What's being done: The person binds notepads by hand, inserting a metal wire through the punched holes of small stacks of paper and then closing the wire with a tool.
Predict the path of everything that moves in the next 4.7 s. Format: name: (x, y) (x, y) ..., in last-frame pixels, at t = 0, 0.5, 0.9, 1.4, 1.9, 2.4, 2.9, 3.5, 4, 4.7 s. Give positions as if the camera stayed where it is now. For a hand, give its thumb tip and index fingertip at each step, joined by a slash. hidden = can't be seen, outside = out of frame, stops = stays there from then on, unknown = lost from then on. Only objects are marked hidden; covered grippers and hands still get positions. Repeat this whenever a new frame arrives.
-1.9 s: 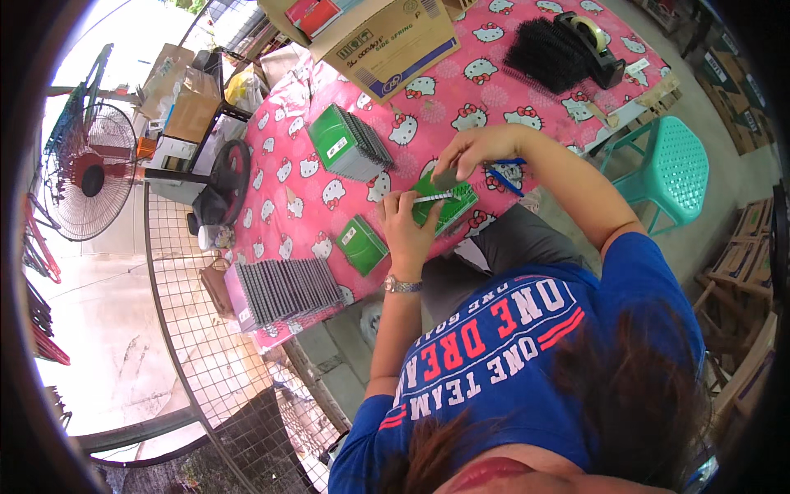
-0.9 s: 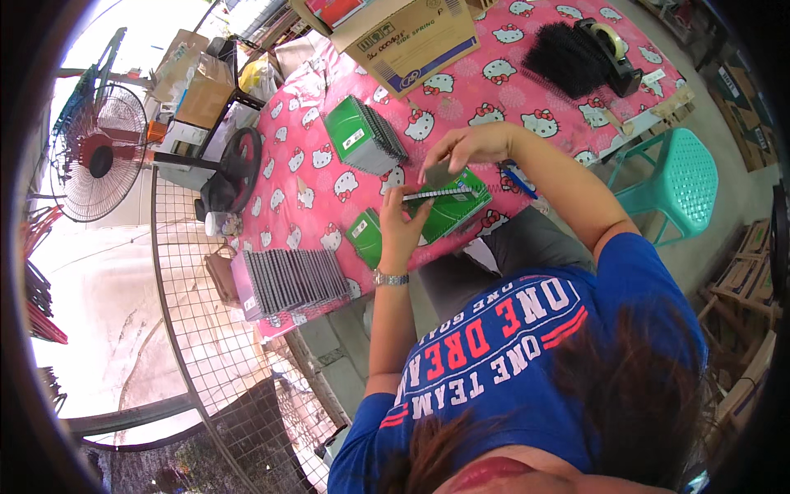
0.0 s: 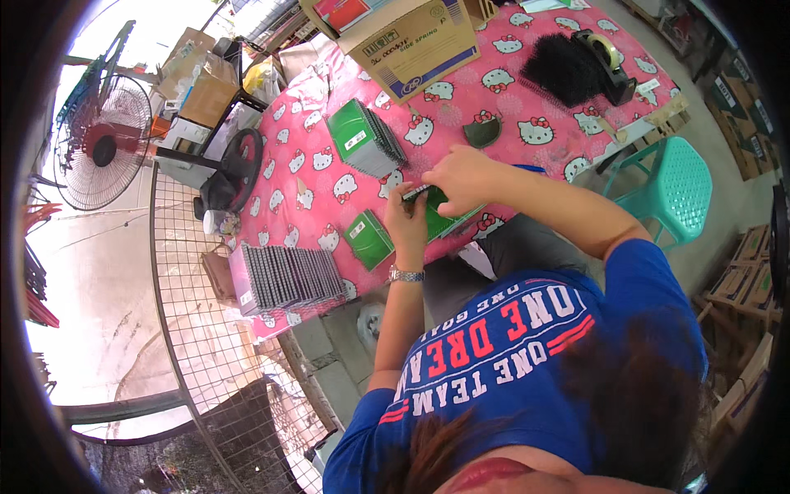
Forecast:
blue-handled pliers: (528, 169) (528, 169) (508, 176) (429, 220) (424, 224) (508, 164) (533, 160) stops
green notepad: (434, 204) (432, 181) (435, 177) (436, 179) (434, 178) (361, 227) (370, 239) stops
black spiral wire coil: (420, 190) (424, 171) (428, 167) (426, 171) (423, 170) (360, 221) hidden hidden hidden hidden
left hand: (423, 196)/(409, 184) (415, 195)/(405, 191) (415, 194)/(407, 190) (407, 204)/(405, 192) (412, 206)/(407, 195) (342, 223)/(340, 212) (441, 211)/(433, 199) (444, 199)/(439, 189) (448, 194)/(438, 187) (459, 194)/(452, 179)
right hand: (439, 200)/(426, 179) (470, 124)/(467, 110) (510, 187)/(516, 156) (451, 233)/(436, 198) (449, 231)/(432, 204) (512, 185)/(505, 157) (542, 98)/(544, 92) (468, 189)/(454, 180) (471, 186)/(452, 179) (470, 186)/(457, 163)

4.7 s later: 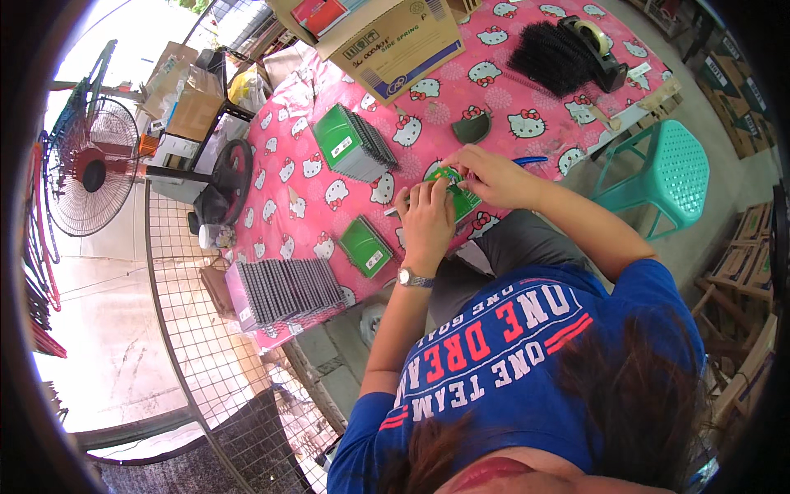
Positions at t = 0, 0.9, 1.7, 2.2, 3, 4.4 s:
dark rubber pad: (470, 128) (458, 172) (437, 173) (479, 125) stops
blue-handled pliers: (527, 161) (527, 161) (527, 161) (507, 173) (433, 224) (514, 167)
green notepad: (449, 198) (437, 210) (431, 207) (429, 184) (425, 183) (363, 241)
black spiral wire coil: (462, 184) (463, 203) (435, 198) (420, 175) (417, 172) hidden
left hand: (450, 195)/(442, 181) (449, 209)/(435, 198) (428, 208)/(411, 196) (404, 193)/(402, 191) (405, 199)/(397, 195) (374, 246)/(360, 244)
right hand: (460, 186)/(445, 163) (475, 190)/(445, 188) (454, 186)/(433, 189) (502, 175)/(501, 139) (449, 235)/(431, 206) (527, 88)/(532, 81)

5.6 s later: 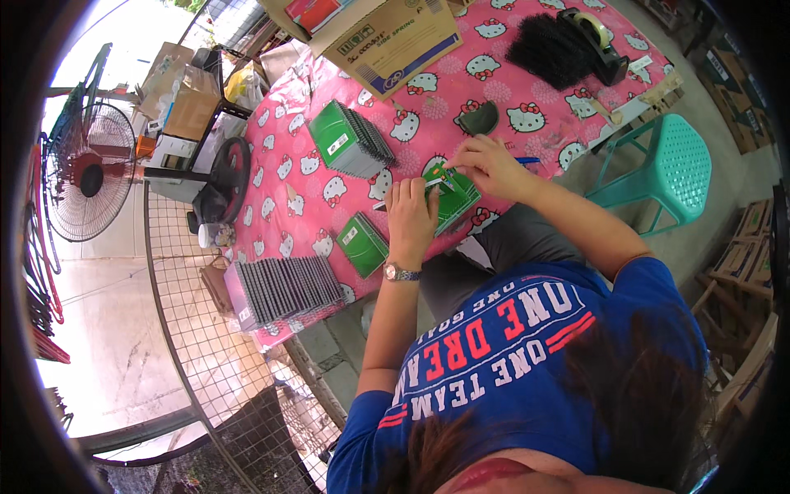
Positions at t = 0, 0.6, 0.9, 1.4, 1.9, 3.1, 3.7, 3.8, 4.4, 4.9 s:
dark rubber pad: (479, 119) (479, 119) (479, 119) (489, 111) (453, 169) (434, 165) (479, 132) stops
blue-handled pliers: (526, 161) (526, 161) (526, 161) (526, 161) (526, 161) (526, 161) (507, 183) (496, 181) (421, 235) (514, 179)
green notepad: (436, 194) (437, 193) (437, 191) (435, 197) (437, 203) (431, 198) (433, 183) (431, 185) (425, 180) (362, 252)
black spiral wire coil: (453, 174) (454, 174) (453, 170) (461, 182) (469, 197) (432, 191) (427, 172) (426, 176) (413, 172) hidden
left hand: (435, 190)/(424, 184) (436, 188)/(427, 181) (434, 188)/(429, 179) (438, 192)/(434, 182) (449, 203)/(436, 189) (419, 197)/(411, 190) (408, 195)/(401, 190) (406, 193)/(400, 188) (403, 205)/(399, 194) (338, 227)/(333, 224)
right hand: (464, 172)/(449, 167) (459, 184)/(443, 172) (461, 184)/(445, 171) (453, 137)/(458, 122) (471, 191)/(440, 182) (448, 177)/(427, 181) (513, 197)/(509, 165) (498, 196)/(502, 160) (429, 239)/(417, 213) (498, 162)/(492, 143)

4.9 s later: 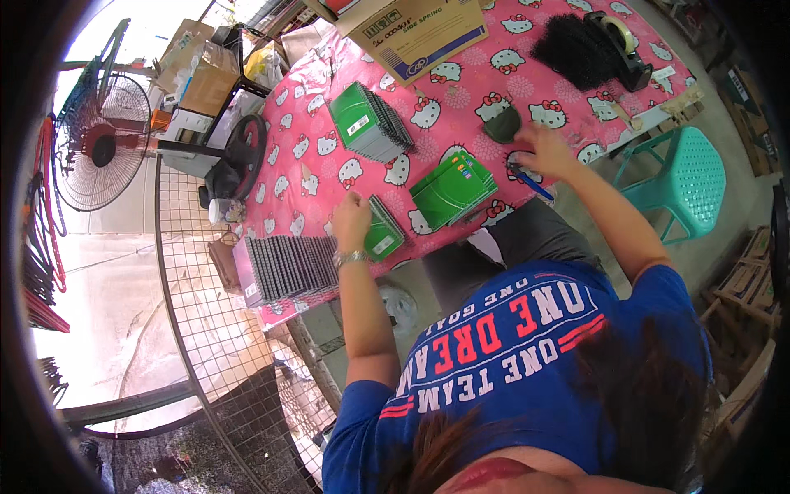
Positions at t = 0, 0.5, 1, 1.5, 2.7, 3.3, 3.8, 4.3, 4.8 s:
dark rubber pad: (501, 125) (501, 125) (501, 125) (501, 125) (501, 125) (501, 125) (470, 149) (478, 163) (466, 158)
black spiral wire coil: hidden hidden hidden hidden (479, 169) (479, 172) (480, 190) (488, 179) (460, 179)
left hand: (359, 202)/(354, 199) (475, 206)/(471, 189) (452, 188)/(453, 174) (462, 181)/(458, 169) (463, 181)/(457, 172) (465, 186)/(461, 169) (458, 191)/(448, 179) (460, 186)/(448, 173) (446, 185)/(434, 173)
right hand: (524, 156)/(520, 137) (562, 74)/(562, 69) (564, 72)/(565, 68) (552, 112)/(542, 89) (484, 170)/(471, 161) (481, 183)/(469, 157) (487, 167)/(465, 148) (492, 164)/(466, 161) (478, 165)/(456, 162)

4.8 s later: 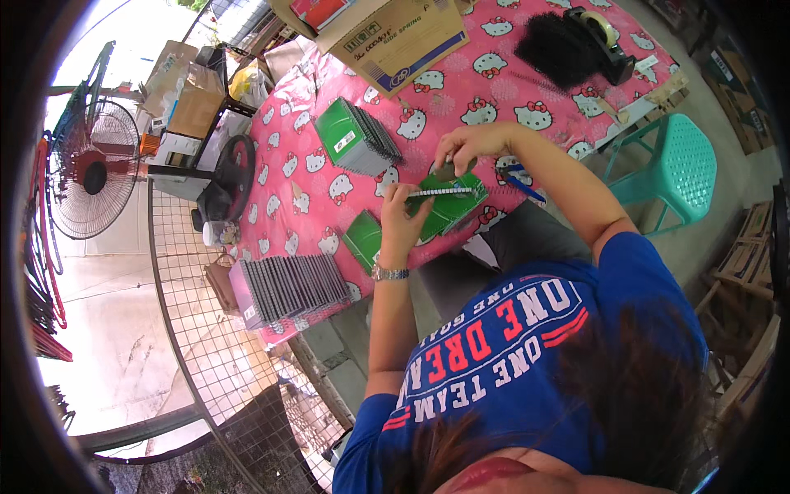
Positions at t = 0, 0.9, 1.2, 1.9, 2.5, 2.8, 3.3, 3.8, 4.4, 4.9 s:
dark rubber pad: (446, 170) (488, 124) (488, 124) (488, 124) (488, 124) (488, 124) (488, 124) (488, 124) (463, 166) (467, 170)
blue-handled pliers: (516, 180) (516, 180) (479, 198) (482, 185) (536, 173) stops
green notepad: (438, 201) (435, 175) (434, 174) (373, 211) (366, 241) stops
black spiral wire coil: (442, 191) (427, 167) (427, 166) hidden hidden hidden hidden hidden hidden hidden
black spiral wire coil: hidden hidden hidden hidden hidden hidden (456, 170) (462, 178) (474, 191) (472, 187)
left hand: (429, 199)/(415, 188) (415, 188)/(410, 183) (412, 189)/(409, 185) (364, 237)/(364, 232) (465, 217)/(465, 204) (439, 206)/(442, 190) (441, 184)/(436, 174) (446, 189)/(447, 173) (445, 198)/(429, 187) (460, 197)/(444, 183)
right hand: (459, 176)/(436, 175) (507, 172)/(503, 134) (486, 211)/(480, 175) (482, 194)/(476, 166) (539, 84)/(538, 77) (493, 150)/(484, 142) (461, 168)/(450, 161) (466, 184)/(457, 162) (479, 166)/(446, 160) (478, 170)/(454, 166)

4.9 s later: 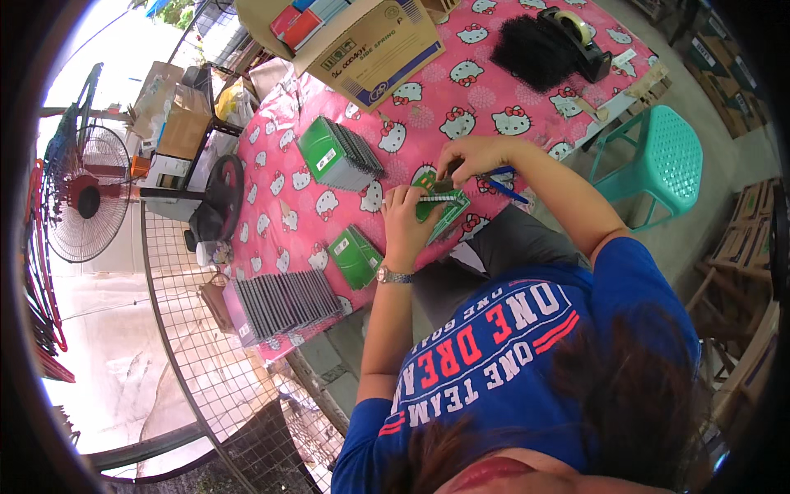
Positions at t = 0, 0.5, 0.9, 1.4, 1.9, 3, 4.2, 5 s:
dark rubber pad: (444, 182) (438, 171) (456, 141) (464, 138) stops
blue-handled pliers: (500, 184) (500, 184) (500, 184) (450, 226) (404, 231) (504, 179) stops
green notepad: (430, 207) (429, 205) (434, 196) (421, 182) (421, 181) (353, 257) stops
black spiral wire coil: (452, 198) (435, 194) (429, 185) (412, 174) (408, 176) hidden hidden hidden
left hand: (441, 208)/(424, 196) (423, 205)/(409, 194) (416, 200)/(407, 193) (403, 199)/(398, 193) (398, 205)/(398, 198) (442, 225)/(441, 210) (426, 205)/(423, 196) (431, 207)/(425, 192)
right hand: (456, 181)/(433, 179) (454, 168)/(423, 172) (462, 153)/(450, 135) (469, 223)/(459, 189) (426, 232)/(412, 205) (515, 46)/(516, 44) (446, 193)/(433, 188) (443, 201)/(430, 182)

